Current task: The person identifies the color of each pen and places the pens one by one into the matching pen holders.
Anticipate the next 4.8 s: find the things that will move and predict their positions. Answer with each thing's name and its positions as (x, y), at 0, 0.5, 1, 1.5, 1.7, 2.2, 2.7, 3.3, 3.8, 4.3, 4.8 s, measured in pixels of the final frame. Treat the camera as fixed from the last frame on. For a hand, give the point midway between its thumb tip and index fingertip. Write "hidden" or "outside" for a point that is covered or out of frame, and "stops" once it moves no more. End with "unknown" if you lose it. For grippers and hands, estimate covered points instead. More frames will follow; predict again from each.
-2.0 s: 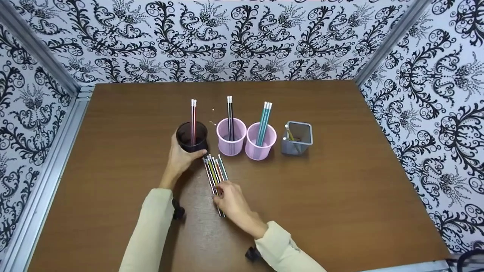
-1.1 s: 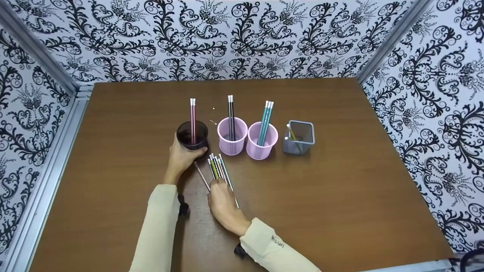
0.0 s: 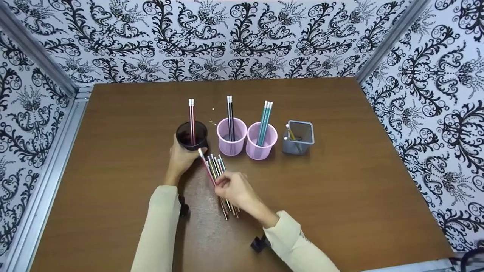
red pencil with white eraser: (213, 179) (205, 147) (200, 112) (202, 120) (200, 122) (196, 123) stops
black pencil with white eraser: (219, 195) (219, 195) (219, 195) (219, 195) (219, 195) (219, 195) (219, 195) (219, 195) (219, 195) (219, 195) (209, 193)
left hand: (196, 143) (196, 143) (195, 142) (195, 143) (196, 142) (196, 142) (196, 142) (196, 143) (186, 159) (209, 174) (206, 177)
right hand: (219, 189) (209, 155) (202, 122) (204, 132) (203, 133) (200, 134) (200, 133) (221, 145) (239, 155) (235, 149) (235, 140)

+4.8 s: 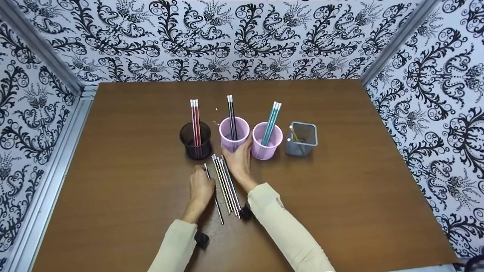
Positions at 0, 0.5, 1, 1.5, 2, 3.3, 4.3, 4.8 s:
black pencil with white eraser: (214, 193) (214, 193) (230, 139) (224, 104) (222, 113) (227, 120) stops
left hand: (208, 177) (216, 174) (230, 121) (222, 89) (218, 101) (222, 114) (216, 159) (215, 174)
right hand: (238, 141) (235, 139) (234, 139) (233, 142) (233, 142) (233, 143) (243, 157) (284, 167)

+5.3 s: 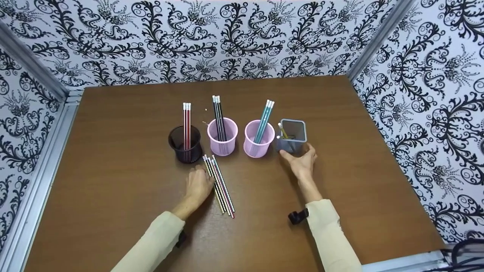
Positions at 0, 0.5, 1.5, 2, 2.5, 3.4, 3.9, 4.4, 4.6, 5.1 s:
yellow pencil with white eraser: (215, 188) (209, 183) (221, 177) (262, 130) (285, 110) (282, 123) (281, 128) (281, 129) (281, 127) (282, 124)
left hand: (210, 178) (207, 176) (226, 170) (265, 136) (286, 108) (280, 115) (280, 125) (282, 127) (281, 127) (272, 129)
right hand: (296, 150) (291, 142) stops

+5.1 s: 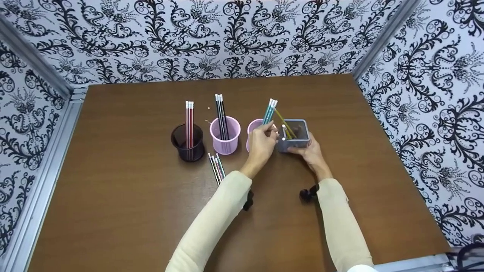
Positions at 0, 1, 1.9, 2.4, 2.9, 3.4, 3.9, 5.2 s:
red pencil with white eraser: (219, 169) (219, 169) (219, 169) (219, 169) (219, 169) (219, 169) (214, 185) (215, 158)
left hand: (275, 128) (244, 169) (184, 163) (185, 151) (187, 144) stops
right hand: (295, 142) (296, 143) (296, 165) (268, 183) (238, 194) (227, 194) (227, 196) (222, 172)

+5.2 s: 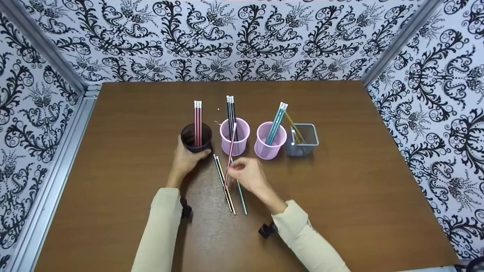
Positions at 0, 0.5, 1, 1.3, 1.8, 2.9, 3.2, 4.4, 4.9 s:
red pencil with white eraser: (230, 157) (222, 126) (211, 107) (206, 116) (205, 119) stops
left hand: (201, 144) (200, 144) (200, 143) (200, 144) (200, 144) (200, 145) (196, 152) (221, 177) (221, 178)
right hand: (231, 172) (222, 142) (210, 122) (207, 130) (207, 137) (227, 163) (243, 161) (237, 143) (235, 141)

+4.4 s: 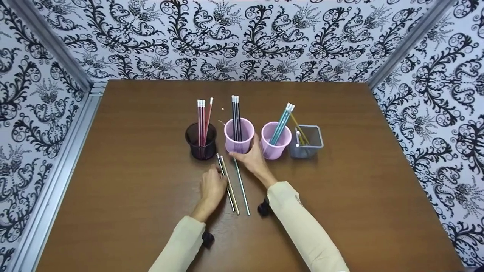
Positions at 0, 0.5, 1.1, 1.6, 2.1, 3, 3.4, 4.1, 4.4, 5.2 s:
black pencil with white eraser: (225, 184) (223, 183) (221, 188) (221, 183) (223, 149) (237, 108) (243, 110) (243, 116) (241, 116) (239, 114)
left hand: (224, 177) (223, 178) (221, 179) (224, 174) (233, 141) (236, 101) (242, 104) (243, 117) (241, 119) (241, 123)

